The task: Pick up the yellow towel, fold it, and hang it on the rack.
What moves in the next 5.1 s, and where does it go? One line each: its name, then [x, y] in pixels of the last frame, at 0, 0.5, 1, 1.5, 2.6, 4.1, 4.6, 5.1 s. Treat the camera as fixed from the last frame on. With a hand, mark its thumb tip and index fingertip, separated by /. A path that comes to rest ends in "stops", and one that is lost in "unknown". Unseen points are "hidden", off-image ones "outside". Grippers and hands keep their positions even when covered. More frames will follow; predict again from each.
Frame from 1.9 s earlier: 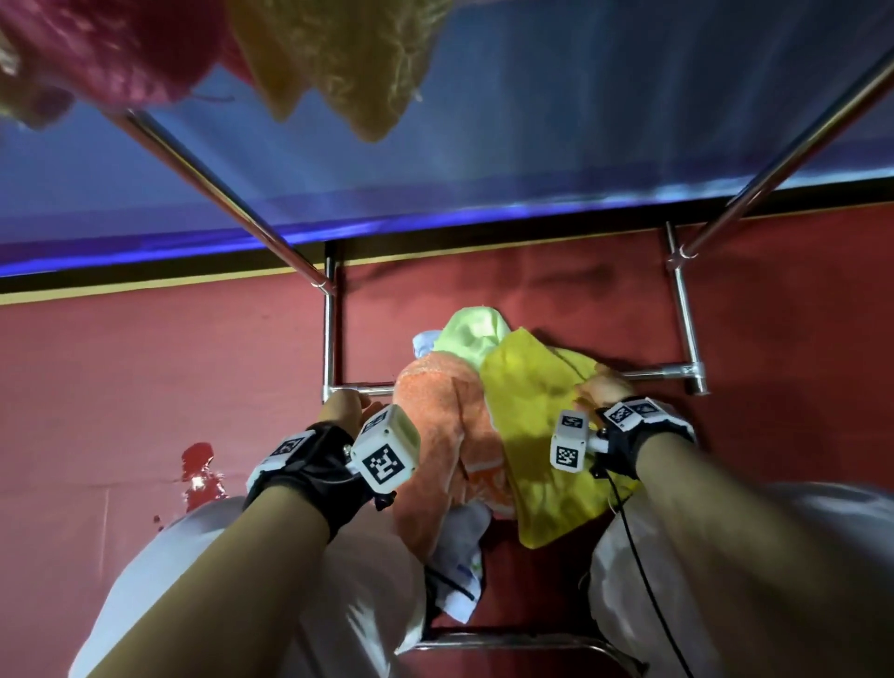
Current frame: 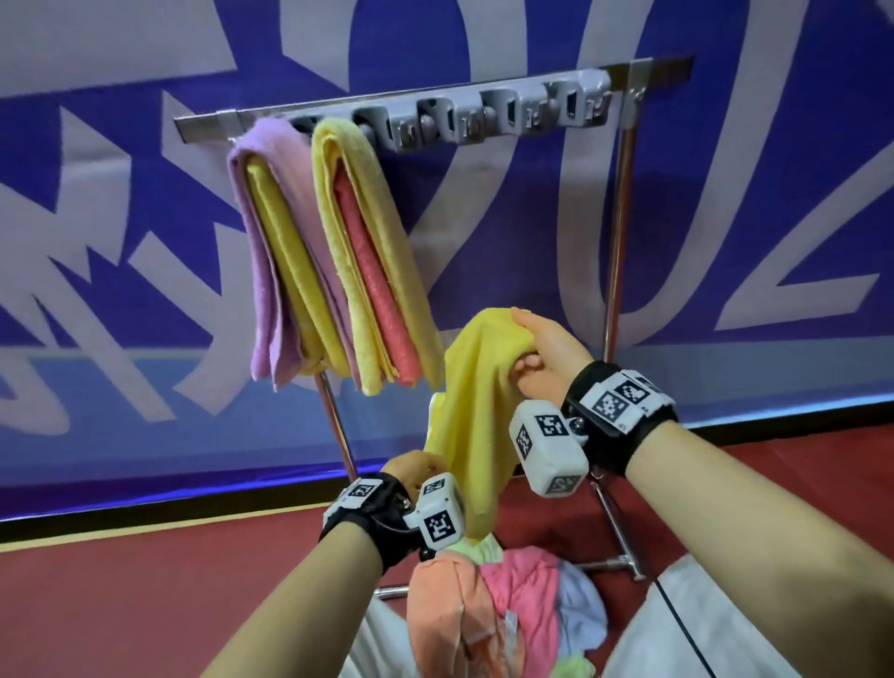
yellow towel with patterned border: [472, 412] [490, 433] [506, 526] [495, 512] [494, 502] [482, 517] [475, 498] [481, 415]
left hand: [438, 472]/[437, 472] [473, 441]/[482, 463] [475, 408]/[479, 418] [492, 414]/[492, 438] [412, 415]/[411, 418] [455, 443]/[475, 427] [433, 412]/[453, 405] [394, 294]/[428, 276]
right hand: [512, 313]/[519, 323] [521, 334]/[524, 337] [518, 456]/[513, 430] [500, 408]/[500, 416] [572, 439]/[571, 446] [519, 436]/[519, 434] [540, 399]/[527, 393] [524, 274]/[522, 283]

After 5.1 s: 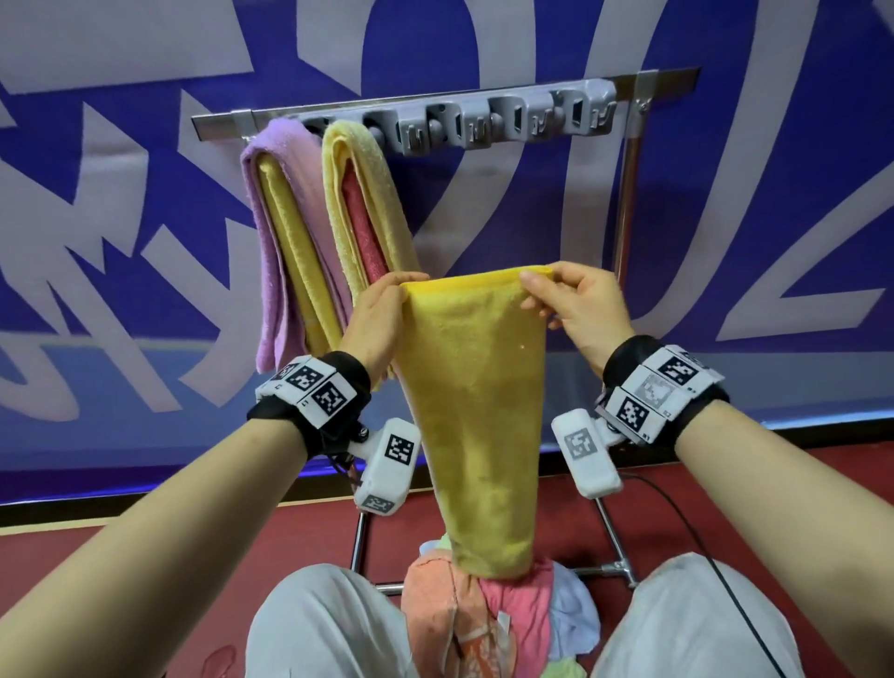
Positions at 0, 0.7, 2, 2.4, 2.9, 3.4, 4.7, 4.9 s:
yellow towel with patterned border: [478, 412] [495, 486] [471, 520] [487, 498] [491, 416] [493, 411] [520, 374] [484, 417]
left hand: [396, 292]/[430, 276] [444, 371]/[443, 363] [466, 409]/[460, 387] [462, 378]/[455, 356] [477, 375]/[444, 339] [467, 412]/[458, 406] [459, 426]/[445, 436] [440, 383]/[429, 408]
right hand: [523, 276]/[521, 286] [484, 352]/[494, 348] [489, 393]/[471, 395] [488, 377]/[496, 368] [472, 300]/[476, 301] [493, 263]/[486, 259] [612, 219]/[615, 198] [607, 344]/[601, 334]

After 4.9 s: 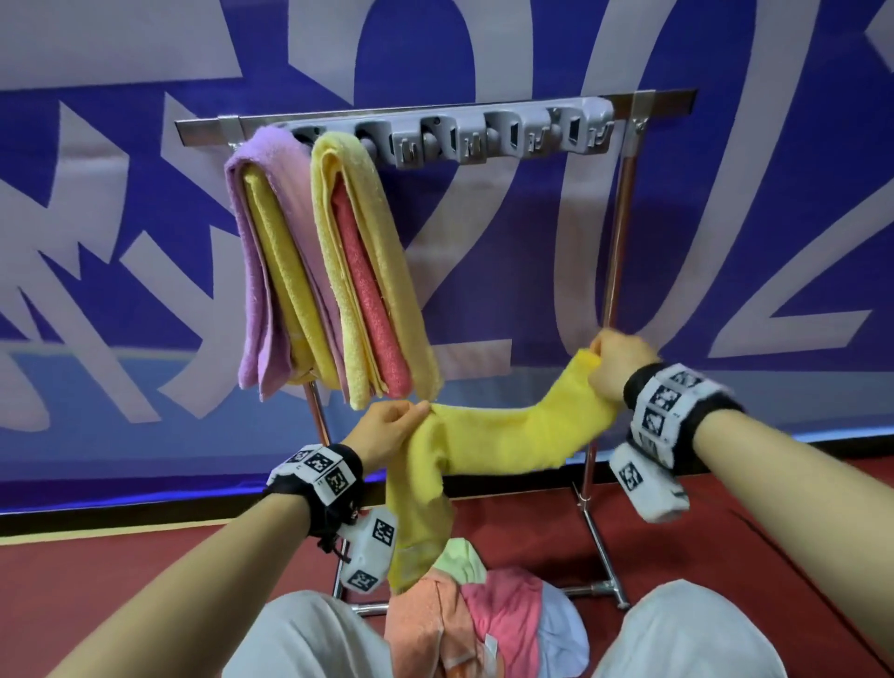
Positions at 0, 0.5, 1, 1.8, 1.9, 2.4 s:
yellow towel with patterned border: [475, 440] [431, 468] [436, 285] [398, 258] [400, 258] [400, 271]
left hand: [430, 404]/[418, 430] [452, 378]/[427, 402] [423, 208]/[430, 242] [391, 112]/[381, 132] [385, 123]/[379, 142] [390, 169]/[381, 170]
right hand: [602, 367]/[596, 356] [436, 362]/[433, 392] [452, 199]/[443, 224] [423, 115]/[442, 134] [421, 121]/[434, 143] [426, 130]/[429, 145]

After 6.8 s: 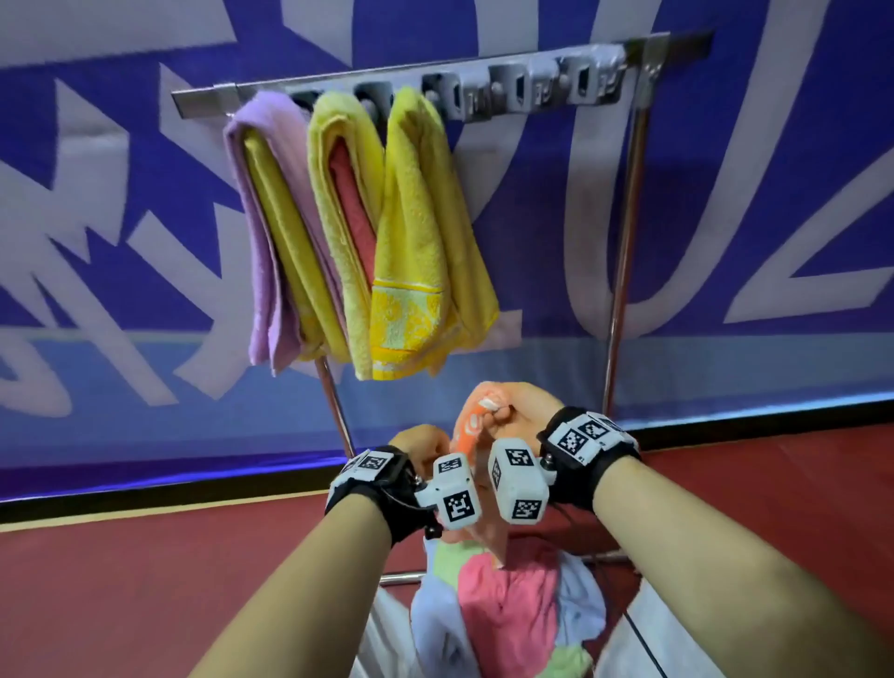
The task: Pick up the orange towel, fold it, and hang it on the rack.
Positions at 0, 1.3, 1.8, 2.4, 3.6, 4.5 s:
orange towel with patterned border: [479, 468] [512, 540] [503, 538] [503, 499] [504, 507] [504, 500]
left hand: [442, 446]/[449, 446] [481, 397]/[486, 404] [469, 419]/[488, 383] [477, 415]/[446, 428] [468, 392]/[480, 400] [472, 417]/[478, 403]
right hand: [483, 405]/[500, 400] [492, 429]/[477, 399] [470, 436]/[481, 420] [534, 366]/[541, 401] [503, 379]/[498, 373] [545, 382]/[542, 372]

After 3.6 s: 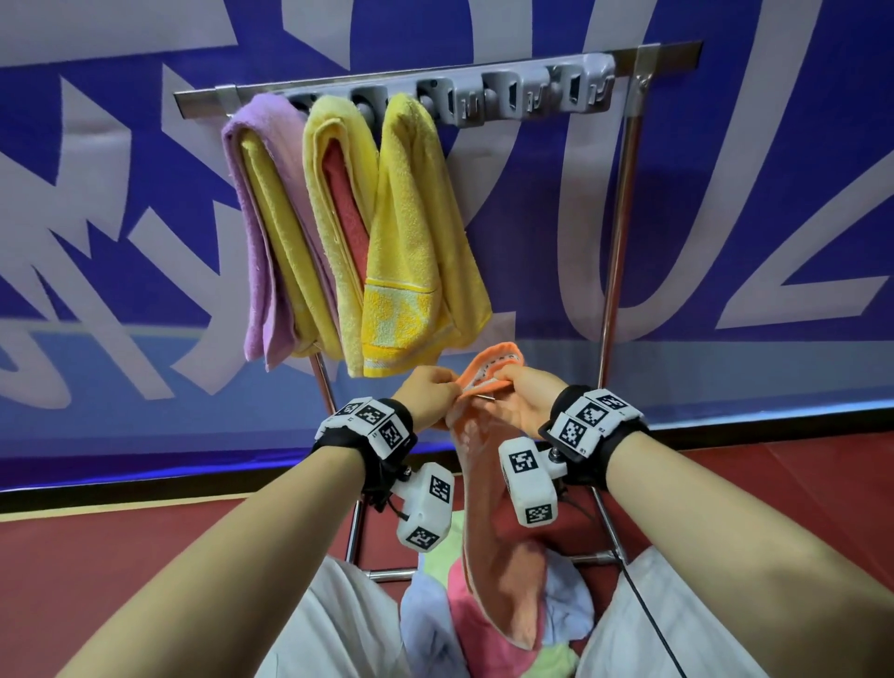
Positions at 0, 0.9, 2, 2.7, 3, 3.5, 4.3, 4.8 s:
orange towel with patterned border: [489, 503] [489, 496] [487, 488] [480, 512] [480, 507] [482, 482] [499, 399] [494, 395]
left hand: [457, 389]/[469, 398] [460, 414]/[466, 401] [422, 381]/[434, 382] [456, 377]/[453, 385] [475, 393]/[461, 384] [465, 346]/[468, 343] [492, 352]/[456, 319] [469, 353]/[487, 336]
right hand: [492, 377]/[488, 371] [534, 382]/[531, 372] [508, 382]/[505, 378] [465, 377]/[467, 390] [468, 388]/[467, 388] [479, 363]/[484, 335] [502, 227]/[502, 214] [511, 218]/[512, 210]

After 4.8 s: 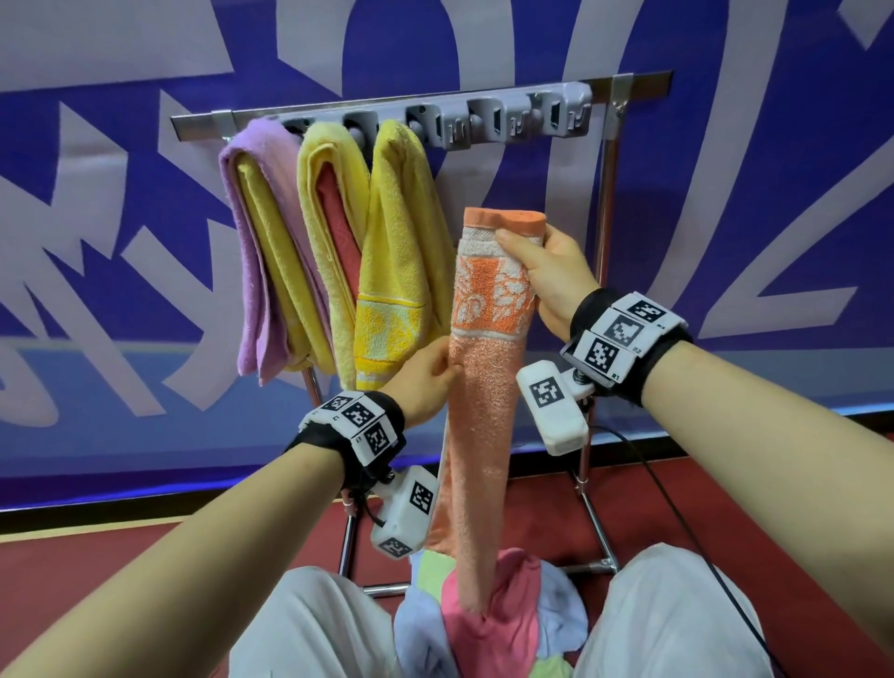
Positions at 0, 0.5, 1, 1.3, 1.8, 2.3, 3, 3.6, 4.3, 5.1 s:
orange towel with patterned border: [483, 405] [479, 410] [486, 407] [494, 399] [497, 357] [500, 357] [460, 386] [448, 429] [436, 224] [396, 138]
left hand: [458, 365]/[475, 349] [452, 374]/[453, 362] [461, 392]/[475, 388] [466, 377]/[463, 357] [494, 418]/[494, 410] [482, 416]/[478, 405] [428, 361]/[433, 383] [471, 357]/[440, 379] [420, 180]/[430, 220] [369, 92]/[365, 110]
right hand: [496, 237]/[497, 229] [495, 241]/[496, 233] [492, 242]/[486, 235] [502, 232]/[500, 225] [522, 138]/[526, 142] [560, 126]/[565, 130] [572, 277]/[576, 261] [435, 319]/[437, 366] [450, 182]/[439, 196] [422, 101]/[431, 135]

